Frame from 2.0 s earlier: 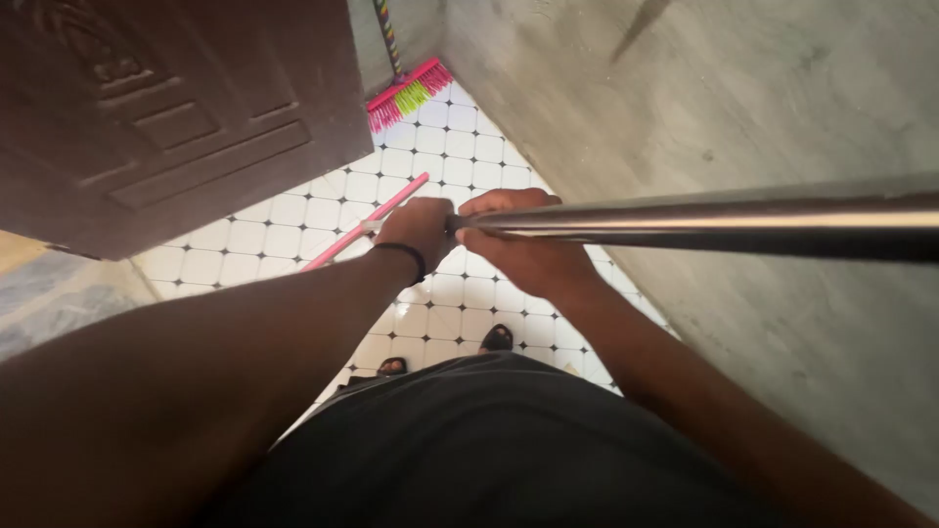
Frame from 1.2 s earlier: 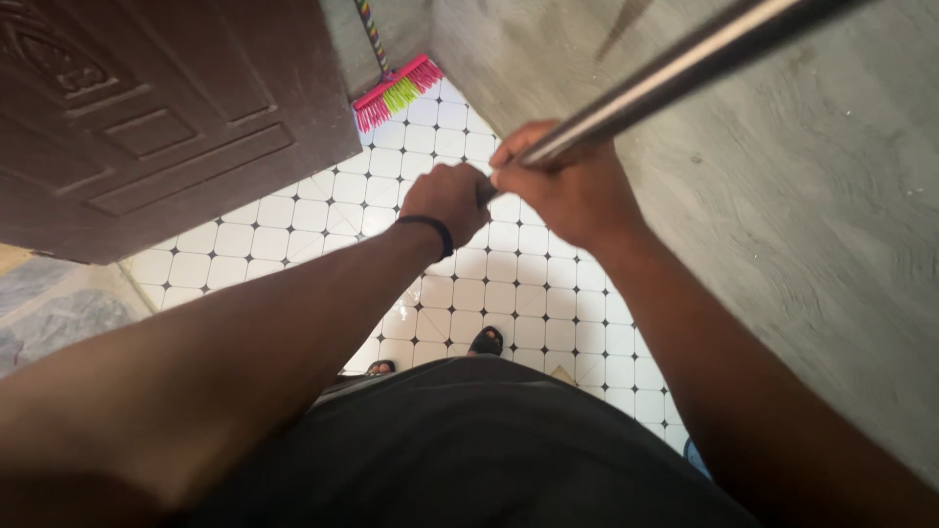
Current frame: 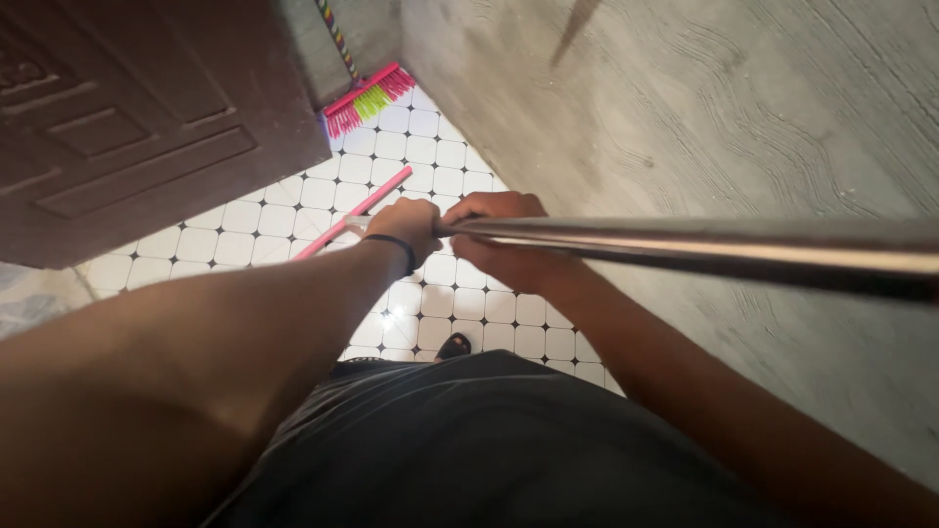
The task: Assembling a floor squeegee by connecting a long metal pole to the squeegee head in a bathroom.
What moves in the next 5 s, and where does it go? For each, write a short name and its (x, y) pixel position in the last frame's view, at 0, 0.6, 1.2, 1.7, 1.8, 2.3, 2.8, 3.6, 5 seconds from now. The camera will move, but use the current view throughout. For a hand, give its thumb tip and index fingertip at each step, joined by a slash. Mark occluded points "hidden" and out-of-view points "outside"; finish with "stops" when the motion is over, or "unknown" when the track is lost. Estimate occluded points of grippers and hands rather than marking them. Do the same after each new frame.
pink floor squeegee with metal pole: (514, 232) (560, 221) (538, 198) (579, 193) (591, 195) (664, 188) (621, 176) (580, 172) (716, 240)
left hand: (440, 246)/(431, 238) (479, 236)/(480, 238) (457, 220)/(462, 219) (485, 213)/(485, 216) (496, 218)/(497, 211) (554, 235)/(554, 229) (526, 205)/(532, 201) (485, 191)/(490, 191) (586, 252)/(592, 245)
right hand: (452, 243)/(448, 226) (508, 238)/(504, 234) (478, 212)/(475, 209) (513, 210)/(508, 205) (527, 208)/(522, 205) (596, 209)/(599, 210) (568, 186)/(565, 189) (512, 182)/(511, 180) (659, 238)/(652, 236)

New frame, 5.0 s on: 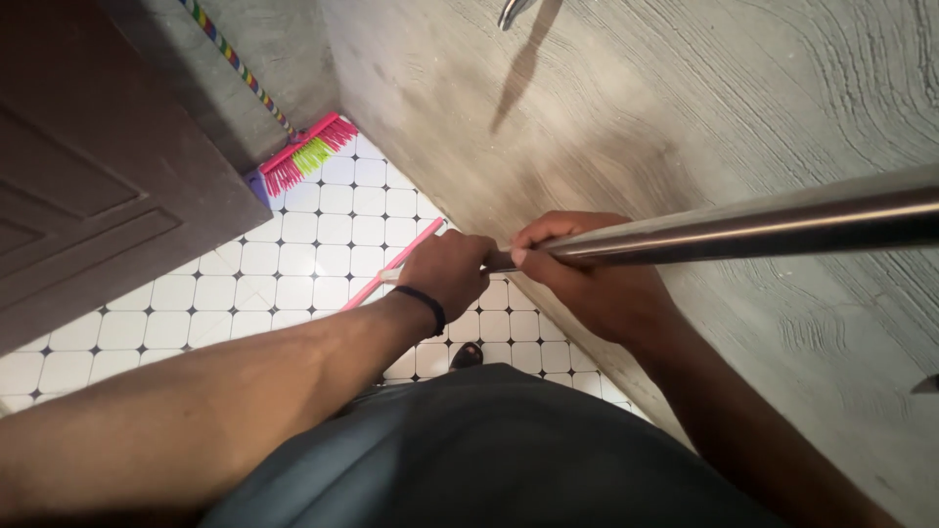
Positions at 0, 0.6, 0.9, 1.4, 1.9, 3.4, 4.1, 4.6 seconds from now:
pink floor squeegee with metal pole: (580, 249) (552, 227) (520, 213) (507, 232) (524, 316) (566, 265) (462, 223) (474, 249)
left hand: (481, 275)/(486, 267) (454, 258)/(456, 251) (431, 231)/(429, 234) (422, 240)/(425, 244) (437, 296)/(437, 300) (461, 289)/(465, 284) (371, 241)/(384, 235) (381, 257)/(382, 252)
right hand: (517, 258)/(514, 257) (485, 240)/(482, 232) (460, 227)/(456, 218) (440, 236)/(441, 232) (466, 305)/(465, 299) (502, 277)/(503, 278) (391, 241)/(397, 232) (399, 263)/(405, 252)

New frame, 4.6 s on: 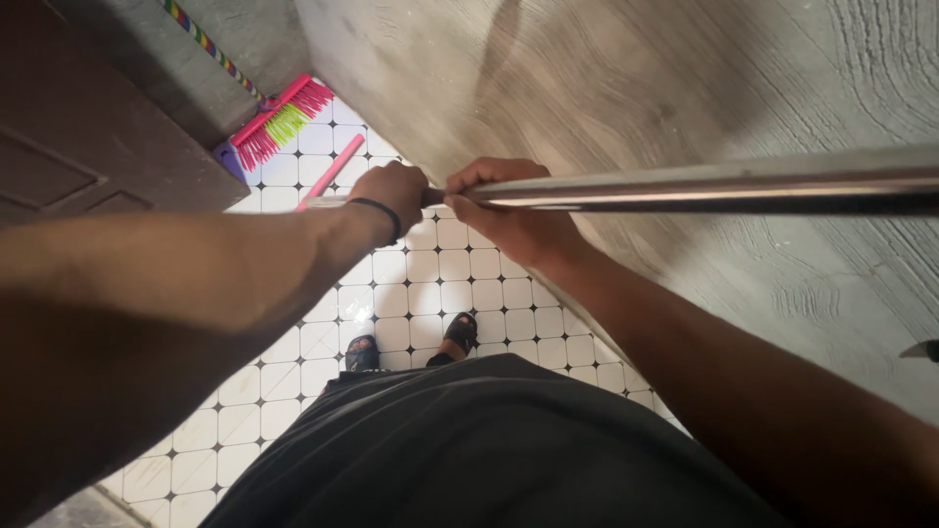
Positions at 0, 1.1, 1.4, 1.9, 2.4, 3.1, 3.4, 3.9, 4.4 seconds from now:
pink floor squeegee with metal pole: (514, 194) (583, 239) (595, 246) (615, 246) (640, 233) (594, 157) (537, 173) (525, 210) (517, 207)
left hand: (414, 209)/(415, 205) (475, 243)/(472, 237) (487, 250)/(489, 249) (497, 264)/(497, 260) (522, 268)/(522, 257) (474, 213)/(471, 209) (432, 212)/(432, 214) (423, 245)/(422, 238) (419, 258)/(418, 248)
right hand: (447, 203)/(450, 194) (520, 242)/(519, 232) (537, 252)/(536, 243) (551, 253)/(552, 251) (572, 247)/(572, 244) (525, 176)/(524, 171) (469, 186)/(467, 186) (443, 217)/(444, 211) (429, 220)/(434, 214)

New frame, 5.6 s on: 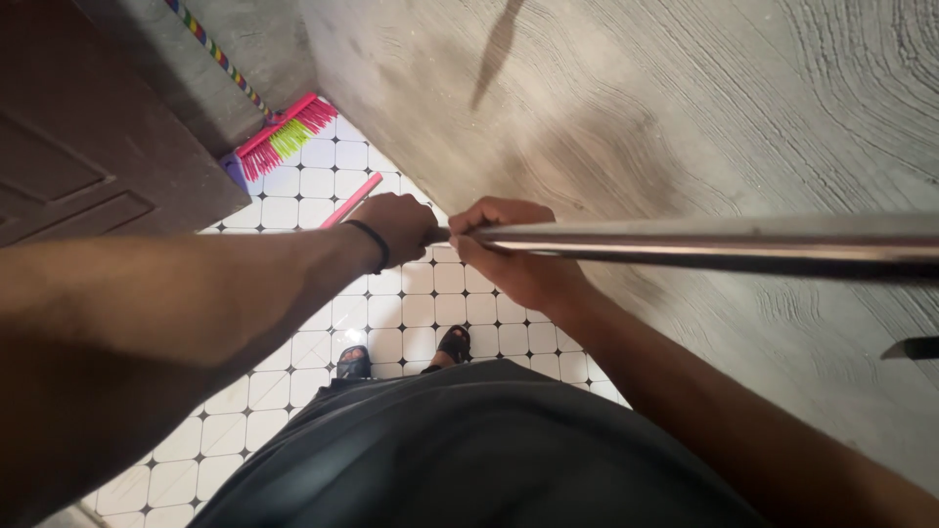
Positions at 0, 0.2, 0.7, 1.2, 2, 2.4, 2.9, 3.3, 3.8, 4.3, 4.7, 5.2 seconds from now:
pink floor squeegee with metal pole: (521, 239) (527, 263) (538, 282) (516, 241) outside outside outside (43, 291) (114, 336) (13, 330) outside (125, 356)
left hand: (421, 248)/(420, 248) (427, 265)/(425, 260) (436, 293)/(433, 286) (421, 286)/(418, 276) (302, 161)/(287, 126) (155, 51)/(148, 41) (32, 118)/(51, 154) (64, 235)/(73, 250) (114, 257)/(117, 269) (69, 270)/(91, 300) (39, 275)/(63, 299) (148, 268)/(143, 290)
right hand: (452, 243)/(456, 237) (464, 263)/(464, 258) (458, 283)/(460, 275) (434, 253)/(435, 250) (185, 9)/(240, 52) outside (34, 133)/(13, 106) (121, 240)/(50, 207) (144, 281)/(136, 286) (110, 304)/(128, 294) (57, 297)/(101, 294) (164, 291)/(155, 289)

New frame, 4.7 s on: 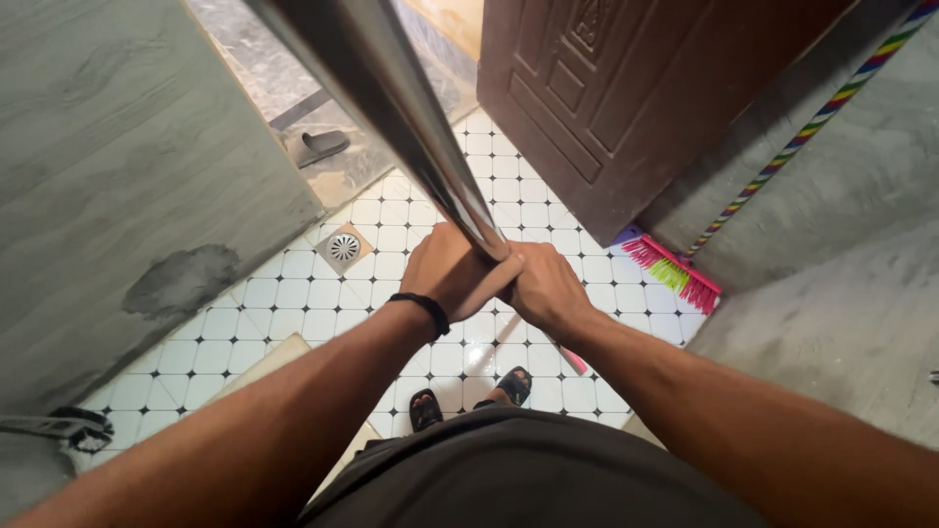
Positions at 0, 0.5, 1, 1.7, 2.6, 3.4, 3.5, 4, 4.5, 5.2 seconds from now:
pink floor squeegee with metal pole: (472, 223) (452, 287) (451, 307) (419, 330) (451, 284) (387, 370) (398, 378) (391, 333) (424, 294) (437, 283)
left hand: (517, 263)/(497, 267) (531, 307)/(510, 288) (518, 322)/(491, 316) (476, 340)/(459, 325) (514, 304)/(497, 296) (427, 370)/(422, 353) (434, 378)/(432, 353) (436, 342)/(430, 340) (465, 308)/(471, 299) (447, 271)/(465, 275)
right hand: (499, 265)/(504, 288) (510, 301)/(511, 286) (497, 313)/(497, 292) (475, 334)/(461, 316) (487, 306)/(499, 284) (424, 371)/(425, 350) (435, 374)/(434, 351) (437, 333)/(432, 326) (456, 322)/(448, 300) (482, 298)/(490, 285)

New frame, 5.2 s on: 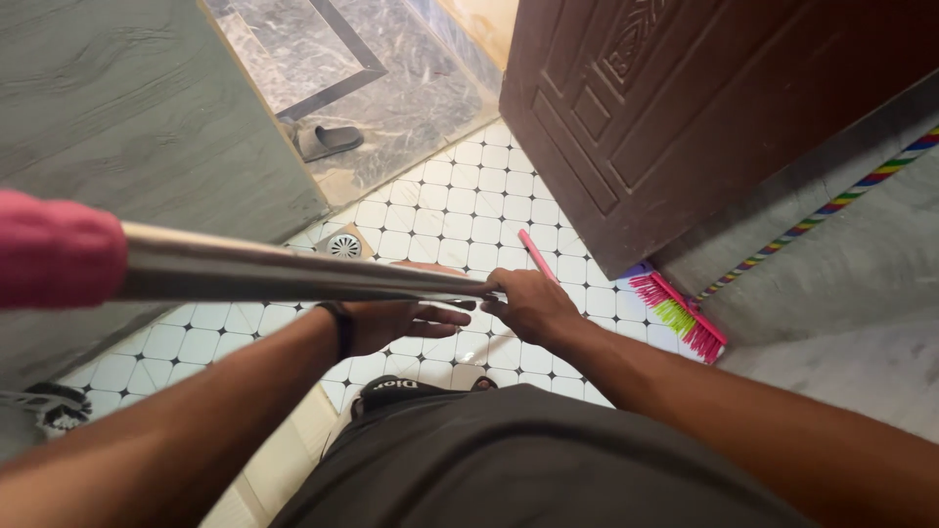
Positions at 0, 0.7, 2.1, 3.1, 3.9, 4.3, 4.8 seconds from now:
pink floor squeegee with metal pole: (440, 286) (417, 323) (403, 324) (347, 332) (411, 256) (389, 221) (348, 166)
left hand: (452, 276)/(469, 282) (435, 309)/(439, 323) (451, 303)/(441, 320) (350, 358)/(360, 338) (430, 238)/(451, 255) (432, 229)/(422, 230) (385, 195)/(374, 189)
right hand: (483, 307)/(493, 296) (445, 326)/(458, 298) (439, 318)/(455, 288) (353, 345)/(368, 320) (453, 262)/(460, 245) (435, 236)/(448, 240) (385, 216)/(386, 197)

